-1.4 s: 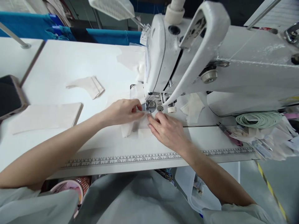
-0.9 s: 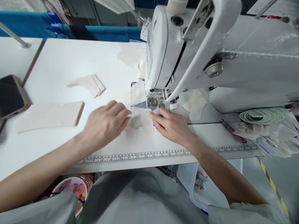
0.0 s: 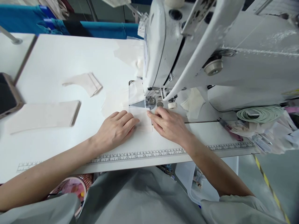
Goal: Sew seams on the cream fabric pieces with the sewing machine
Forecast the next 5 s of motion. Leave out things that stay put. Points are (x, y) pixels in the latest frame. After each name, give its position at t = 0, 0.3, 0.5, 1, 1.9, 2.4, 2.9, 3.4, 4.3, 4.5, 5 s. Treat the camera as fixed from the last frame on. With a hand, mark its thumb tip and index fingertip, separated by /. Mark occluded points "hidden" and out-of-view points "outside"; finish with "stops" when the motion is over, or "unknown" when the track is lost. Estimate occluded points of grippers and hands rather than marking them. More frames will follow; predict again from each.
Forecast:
sheer cream fabric piece: (140, 122) (140, 122) (140, 121) (140, 120) (140, 116) (140, 116) (140, 116) (140, 116) hidden hidden hidden
sheer cream fabric piece: (193, 103) (193, 103) (193, 103) (193, 103) (199, 104) (227, 115) (162, 137) (134, 130) (139, 122) stops
left hand: (135, 124)/(137, 121) (135, 125)/(138, 122) (135, 125)/(138, 122) (134, 128)/(143, 123) (193, 112)/(195, 111) (203, 109)/(203, 110) (162, 136)/(155, 141) (137, 118)/(135, 124) (141, 108)/(141, 109) stops
right hand: (153, 119)/(148, 113) (154, 118)/(148, 113) (154, 118)/(148, 113) (180, 112)/(174, 109) (209, 110)/(202, 111) (255, 121)/(248, 118) (181, 145)/(170, 143) (149, 139)/(140, 141) (151, 128)/(147, 131) (151, 128)/(147, 132) (156, 121)/(150, 114)

